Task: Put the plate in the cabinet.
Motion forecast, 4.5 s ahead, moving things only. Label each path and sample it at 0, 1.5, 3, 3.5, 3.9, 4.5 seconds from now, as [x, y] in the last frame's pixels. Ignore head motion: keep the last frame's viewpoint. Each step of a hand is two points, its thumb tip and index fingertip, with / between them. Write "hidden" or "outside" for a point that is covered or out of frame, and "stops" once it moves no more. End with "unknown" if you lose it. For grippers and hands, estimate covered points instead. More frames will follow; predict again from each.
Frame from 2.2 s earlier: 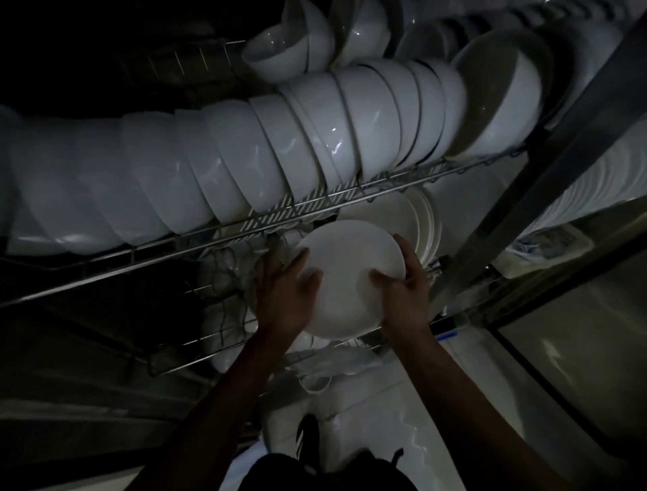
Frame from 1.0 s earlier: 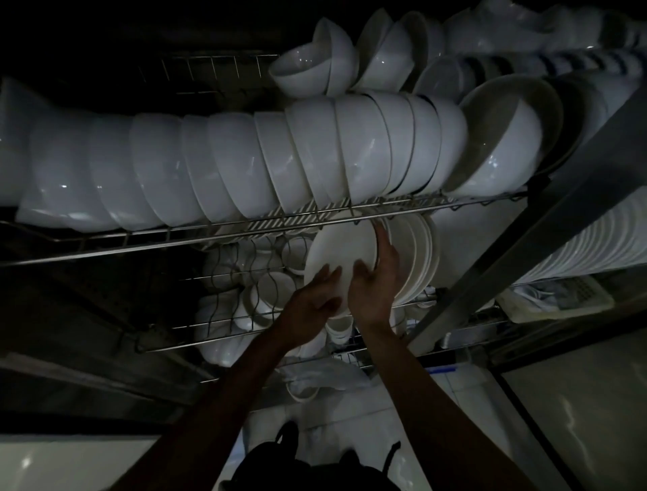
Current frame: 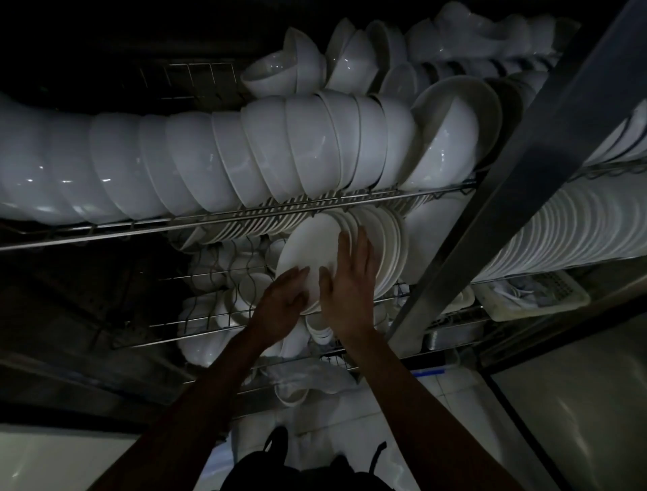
small stack of white plates: [313, 261] [239, 350] hidden hidden hidden hidden
left hand: [303, 294]/[302, 269] outside unknown
right hand: [325, 267]/[347, 234] outside unknown

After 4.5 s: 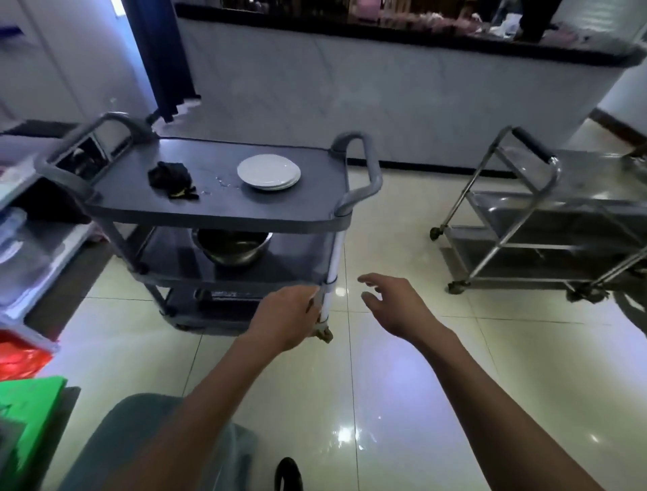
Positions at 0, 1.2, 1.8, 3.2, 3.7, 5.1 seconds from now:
small stack of white plates: [269, 171] [269, 171] [269, 170] [270, 171] [274, 162] [318, 155]
left hand: [317, 301]/[315, 294] [274, 184]/[270, 175] [253, 173]/[250, 166] [259, 176]/[257, 169] [253, 159]/[248, 147] [304, 150]/[308, 131]
right hand: [365, 292]/[359, 277] [300, 179]/[298, 173] [287, 173]/[294, 165] [282, 166]/[292, 156] [288, 164]/[297, 157] [332, 157]/[355, 151]

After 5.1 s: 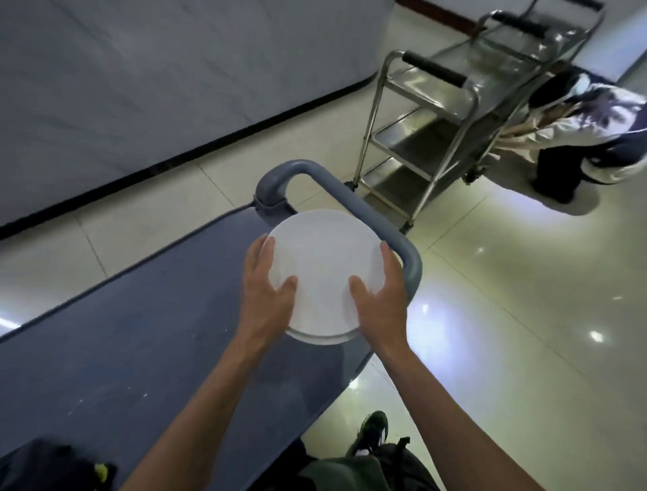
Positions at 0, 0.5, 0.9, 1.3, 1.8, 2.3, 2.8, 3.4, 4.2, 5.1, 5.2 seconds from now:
small stack of white plates: [325, 275] [570, 332] outside outside outside hidden hidden hidden hidden hidden hidden
left hand: [290, 278]/[268, 237] [505, 306]/[504, 259] outside outside outside unknown
right hand: [356, 270]/[385, 241] [581, 345]/[635, 326] outside outside outside unknown

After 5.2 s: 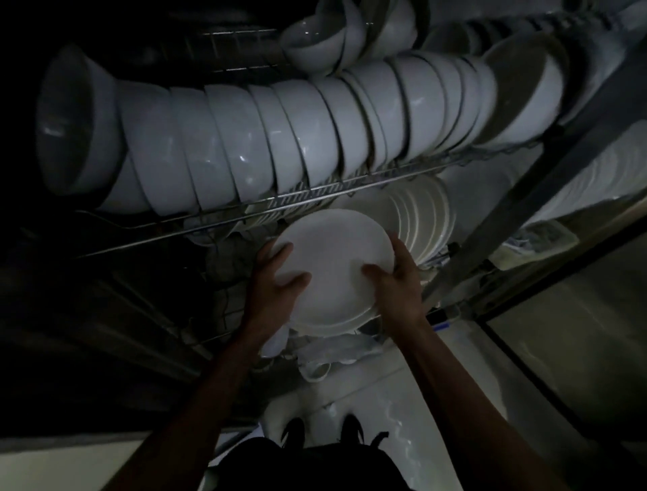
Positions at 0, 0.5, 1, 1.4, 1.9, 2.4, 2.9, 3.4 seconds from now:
small stack of white plates: [332, 271] [341, 242] [338, 238] [333, 241] [323, 245] [318, 250] stops
left hand: [305, 277]/[292, 250] [343, 278]/[332, 255] [345, 272]/[335, 242] [335, 274]/[327, 245] [321, 280]/[317, 256] [316, 284]/[311, 258] [310, 286]/[305, 268] [304, 281]/[296, 264]
right hand: [366, 267]/[378, 232] [370, 235]/[372, 192] [365, 227]/[361, 185] [359, 231]/[360, 190] [350, 247]/[362, 202] [345, 254]/[352, 215] [338, 257]/[340, 232] [336, 259]/[330, 234]

